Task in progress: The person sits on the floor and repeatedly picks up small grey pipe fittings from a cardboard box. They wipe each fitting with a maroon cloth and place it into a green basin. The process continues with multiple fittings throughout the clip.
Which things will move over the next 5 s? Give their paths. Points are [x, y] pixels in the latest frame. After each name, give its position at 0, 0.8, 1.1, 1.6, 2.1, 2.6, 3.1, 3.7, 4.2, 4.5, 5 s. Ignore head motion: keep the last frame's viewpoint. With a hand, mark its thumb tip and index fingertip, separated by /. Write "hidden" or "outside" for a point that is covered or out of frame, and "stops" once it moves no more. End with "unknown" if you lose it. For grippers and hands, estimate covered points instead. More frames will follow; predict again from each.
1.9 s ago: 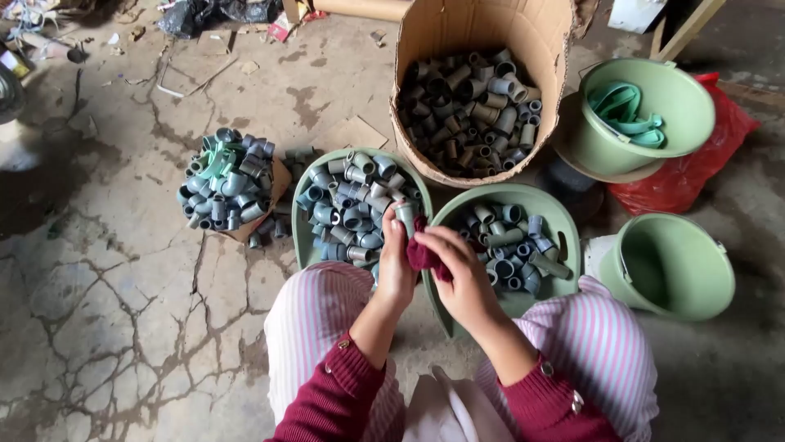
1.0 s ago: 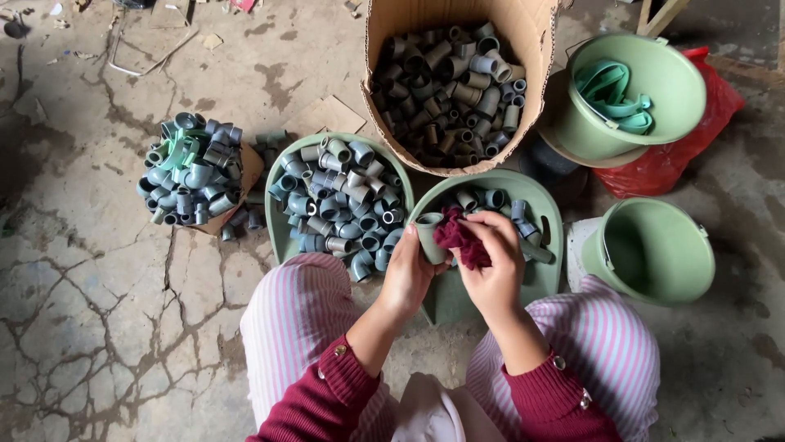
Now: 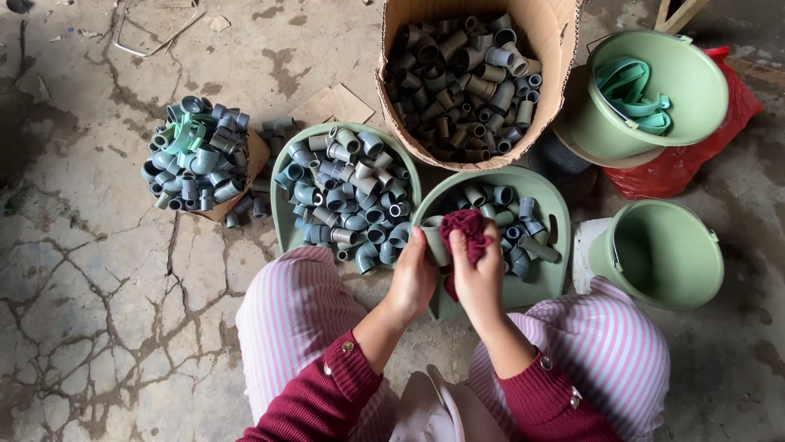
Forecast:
maroon cloth: [465, 236] [435, 251] [444, 248] [442, 271] [444, 276] [456, 260] [443, 264] [487, 256] [445, 271] [454, 285] [454, 290]
grey-green straight pipe fitting: [435, 241] [423, 230] [420, 245] [429, 231] [431, 232] [434, 256] [430, 235] [438, 239] [420, 260] [426, 267] [424, 233]
left hand: [424, 226]/[448, 225] [404, 223]/[423, 224] [390, 220]/[420, 222] [415, 214]/[427, 223] [426, 226]/[425, 234] [408, 227]/[452, 225] [416, 217]/[441, 227] [461, 258]/[436, 226] [406, 218]/[430, 211] [420, 229]/[441, 213] [444, 238]/[403, 191]
right hand: [457, 233]/[469, 228] [425, 256]/[439, 244] [435, 239]/[436, 232] [437, 240]/[429, 253] [440, 235]/[436, 244] [458, 243]/[449, 270] [434, 268]/[448, 270] [497, 221]/[481, 229] [448, 283]/[435, 270] [443, 275]/[442, 268] [467, 257]/[455, 257]

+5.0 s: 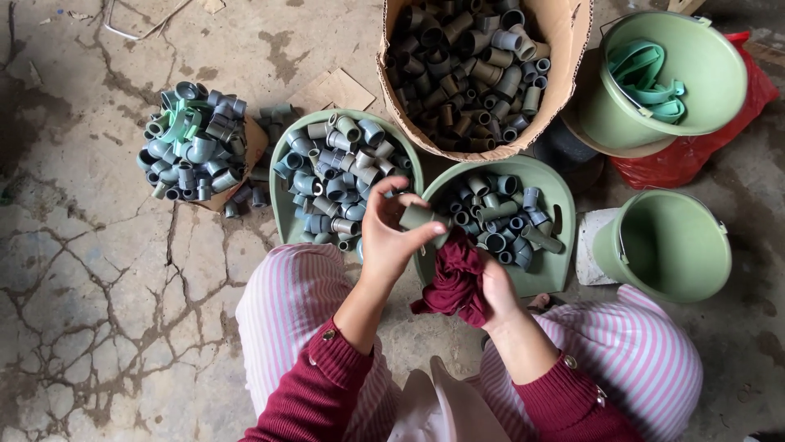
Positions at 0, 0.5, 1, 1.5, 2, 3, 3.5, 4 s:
maroon cloth: [455, 281] [442, 261] [457, 244] [463, 237] [440, 270] [631, 188] [556, 164] [574, 165]
grey-green straight pipe fitting: [424, 223] [436, 227] [438, 232] [441, 241] [423, 247] hidden hidden hidden
left hand: [446, 229]/[403, 179] [420, 212]/[442, 195] [444, 227]/[434, 202] [428, 210]/[455, 222] [419, 214]/[439, 238] [469, 164]/[473, 164] [494, 93]/[491, 90] [503, 105]/[502, 78]
right hand: [468, 248]/[456, 247] [419, 261]/[434, 250] [466, 217]/[466, 227] [469, 214]/[471, 222] [435, 260]/[446, 262] [685, 145]/[669, 157] [608, 151]/[556, 139] [617, 152]/[583, 140]

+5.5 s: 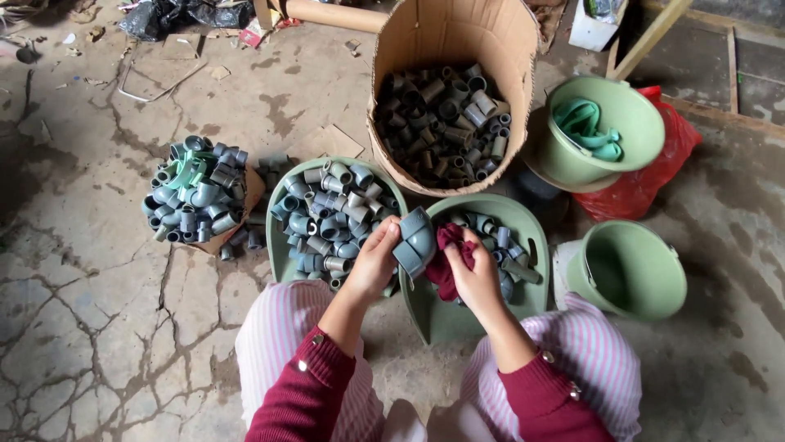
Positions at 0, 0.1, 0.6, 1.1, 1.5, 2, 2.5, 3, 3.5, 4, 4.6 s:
maroon cloth: [449, 255] [446, 247] [432, 213] [450, 217] [461, 209] [401, 233] [435, 226] [472, 255] [424, 250] [442, 258] [459, 197]
blue-grey elbow pipe fitting: [415, 242] [410, 237] [418, 212] [426, 229] [444, 242] [434, 248] [425, 253] [445, 246] [419, 242] [432, 238] [423, 228]
left hand: [395, 225]/[404, 232] [393, 219]/[406, 217] [412, 211]/[411, 195] [418, 215]/[422, 209] [442, 232]/[456, 232] [419, 231]/[440, 237] [424, 216]/[445, 231] [436, 219]/[456, 233] [408, 212]/[434, 227] [427, 227]/[444, 234] [396, 209]/[427, 209]
right hand: [447, 245]/[446, 231] [439, 232]/[437, 217] [424, 218]/[435, 189] [448, 212]/[449, 199] [463, 216]/[459, 203] [408, 251]/[401, 212] [435, 245]/[433, 206] [459, 211]/[451, 218] [411, 248]/[419, 234] [422, 231]/[450, 241] [449, 207]/[450, 193]

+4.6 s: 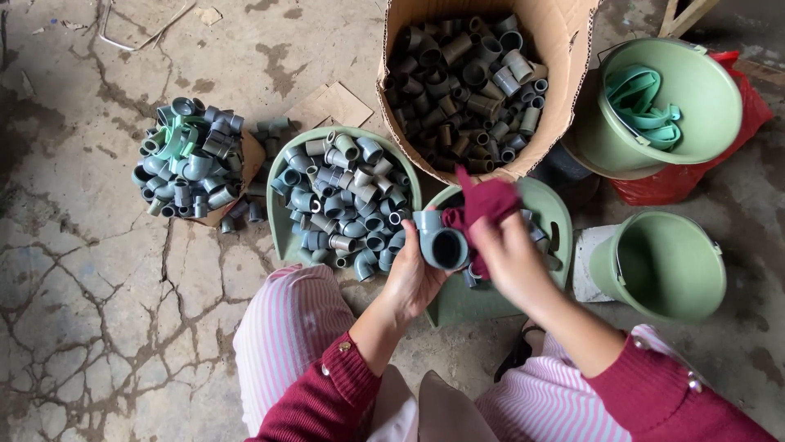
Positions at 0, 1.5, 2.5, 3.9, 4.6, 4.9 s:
maroon cloth: [485, 211] [485, 227] [511, 230] [457, 261] [469, 309] [533, 226]
blue-grey elbow pipe fitting: [439, 241] [441, 250] [476, 250] [438, 232] [449, 254] [422, 235]
left hand: [408, 217]/[445, 217] [447, 251]/[436, 231] [454, 254]/[447, 247] [429, 245]/[442, 254] [420, 240]/[437, 238] [396, 236]/[408, 239]
right hand: [472, 226]/[474, 203] [488, 255]/[474, 243] [504, 224]/[503, 228] [481, 274]/[457, 243] [469, 259]/[449, 269] [533, 220]/[529, 220]

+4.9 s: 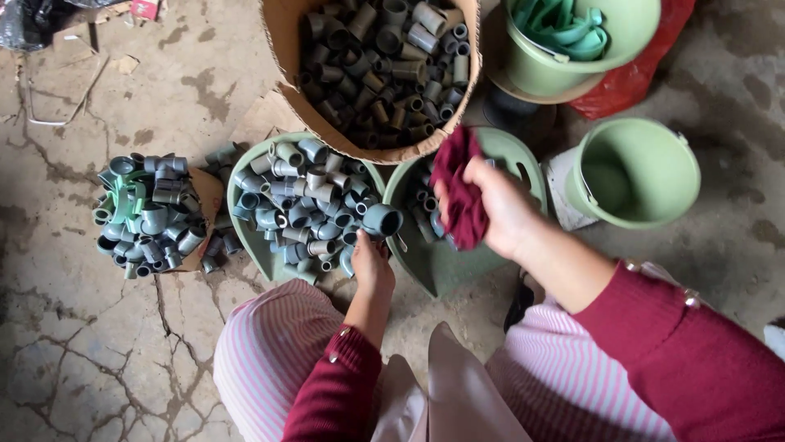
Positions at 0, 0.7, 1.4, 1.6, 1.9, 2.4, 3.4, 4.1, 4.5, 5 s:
maroon cloth: [459, 187] [482, 154] [468, 134] [461, 123] [458, 116] [458, 125] [349, 208] [428, 195] [425, 197] [433, 188]
blue-grey elbow pipe fitting: [381, 221] [414, 216] [447, 212] [447, 212] [447, 212] [447, 212] hidden hidden hidden hidden
grey straight pipe fitting: hidden hidden hidden hidden hidden hidden hidden [404, 220] [417, 226] [434, 234]
left hand: [360, 229]/[372, 228] [409, 246]/[400, 243] [405, 71]/[404, 68] [417, 102]/[406, 94] [437, 85]/[430, 70] [404, 92]/[395, 87] [364, 204]/[369, 189] [379, 208]/[395, 221] [404, 212]/[408, 223] [404, 240]/[423, 232]
right hand: [456, 181]/[454, 181] [472, 145]/[466, 145] [478, 100]/[457, 111] [461, 107]/[464, 112] [444, 97]/[452, 107] [455, 103]/[458, 118] [358, 234]/[325, 200] [396, 193]/[399, 206] [387, 241]/[413, 182] [422, 188]/[417, 206]

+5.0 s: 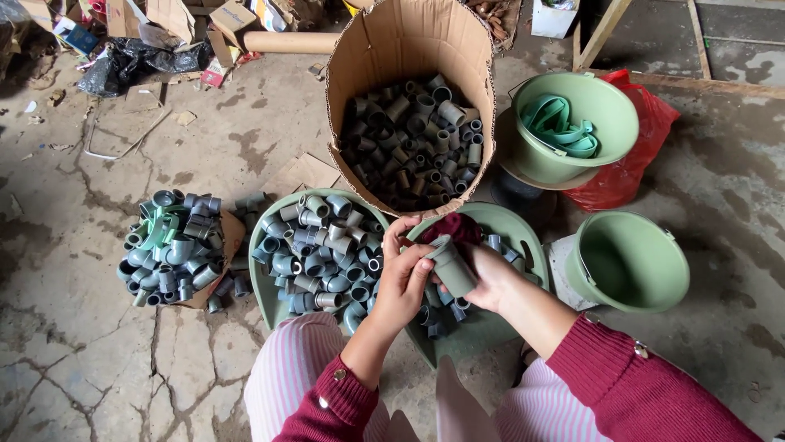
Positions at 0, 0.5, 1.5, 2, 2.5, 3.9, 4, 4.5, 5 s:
maroon cloth: [451, 230] [453, 227] [431, 243] [431, 260] [438, 253] [470, 229] [452, 228] [424, 247] [409, 264]
grey straight pipe fitting: [450, 265] [439, 261] [407, 264] [410, 271] [407, 253] [424, 237] [426, 238] [407, 235] [390, 233]
left hand: [428, 260]/[442, 259] [412, 258]/[422, 250] [388, 242]/[392, 260] [396, 251]/[405, 274] [382, 228]/[399, 221] [426, 258]/[397, 258] [423, 251]/[417, 235] [414, 249]/[413, 222] [388, 249]/[387, 228]
right hand: [442, 228]/[436, 244] [437, 224]/[431, 240] [407, 252]/[408, 254] [411, 272]/[414, 267] [422, 246]/[415, 250] [452, 228]/[459, 227] [442, 241]/[452, 216] [426, 251]/[414, 231] [413, 272]/[411, 254]

